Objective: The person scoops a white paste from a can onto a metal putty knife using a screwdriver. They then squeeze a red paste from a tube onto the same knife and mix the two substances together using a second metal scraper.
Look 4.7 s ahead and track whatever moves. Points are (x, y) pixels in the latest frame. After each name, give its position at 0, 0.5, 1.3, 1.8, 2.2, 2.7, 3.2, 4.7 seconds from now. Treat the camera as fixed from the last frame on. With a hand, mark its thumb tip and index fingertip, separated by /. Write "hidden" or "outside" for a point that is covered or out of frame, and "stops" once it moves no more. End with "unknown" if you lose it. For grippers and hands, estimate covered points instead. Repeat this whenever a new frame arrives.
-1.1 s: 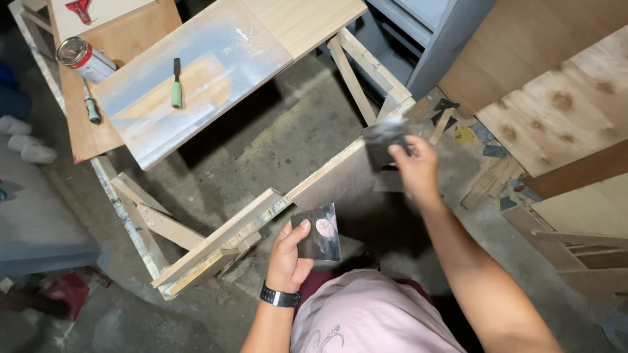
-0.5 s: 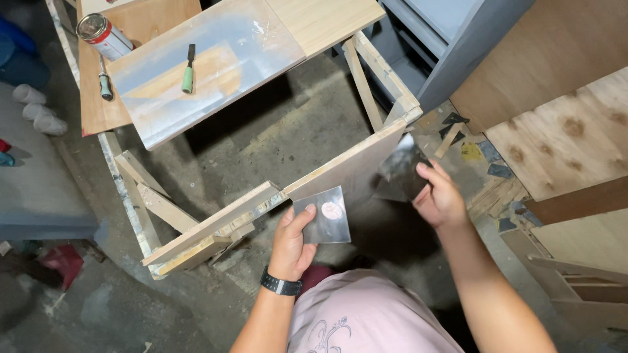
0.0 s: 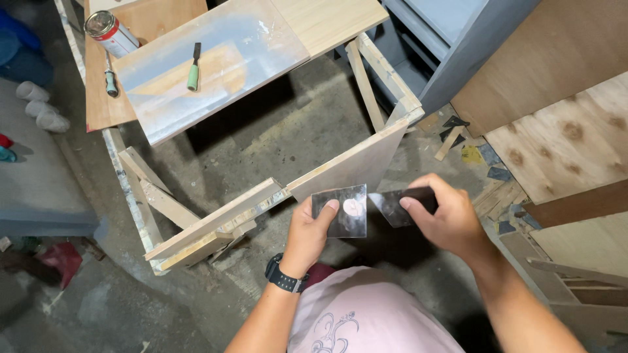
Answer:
shiny metal putty knife: (341, 213) (345, 217) (346, 203) (352, 197) (366, 203) (375, 228) (345, 218) (340, 204)
dark metal scraper with black grip: (402, 206) (394, 200) (372, 226) (379, 209) (398, 202) (414, 196) (412, 201) (417, 202)
left hand: (334, 198)/(337, 199) (339, 204)/(344, 201) (325, 185)/(337, 194) (341, 185)/(348, 184) (354, 185)/(358, 187) (369, 207)/(371, 206) (336, 197)/(340, 202) (328, 185)/(334, 190)
right hand: (405, 202)/(406, 189) (398, 195)/(401, 187) (374, 216)/(369, 211) (387, 230)/(374, 221) (402, 225)/(390, 211) (424, 196)/(416, 170) (422, 195)/(420, 182) (422, 207)/(430, 202)

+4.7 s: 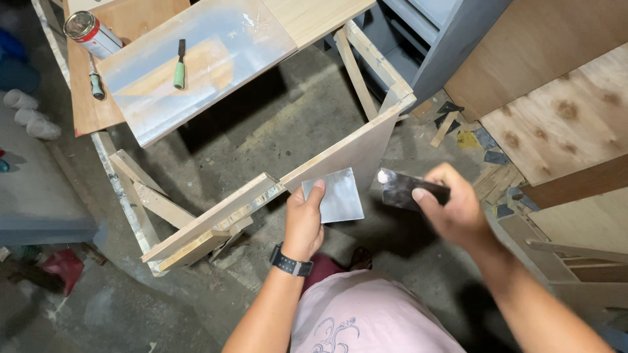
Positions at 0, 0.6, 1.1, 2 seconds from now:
shiny metal putty knife: (334, 196) (359, 205) (350, 222) (350, 220)
dark metal scraper with black grip: (410, 191) (412, 201) (414, 208) (396, 222)
left hand: (321, 179)/(327, 183) (346, 179)/(350, 187) (340, 200)/(343, 201) (340, 199)/(347, 203)
right hand: (415, 195)/(423, 191) (406, 212)/(386, 188) (421, 204)/(420, 182) (403, 217)/(400, 199)

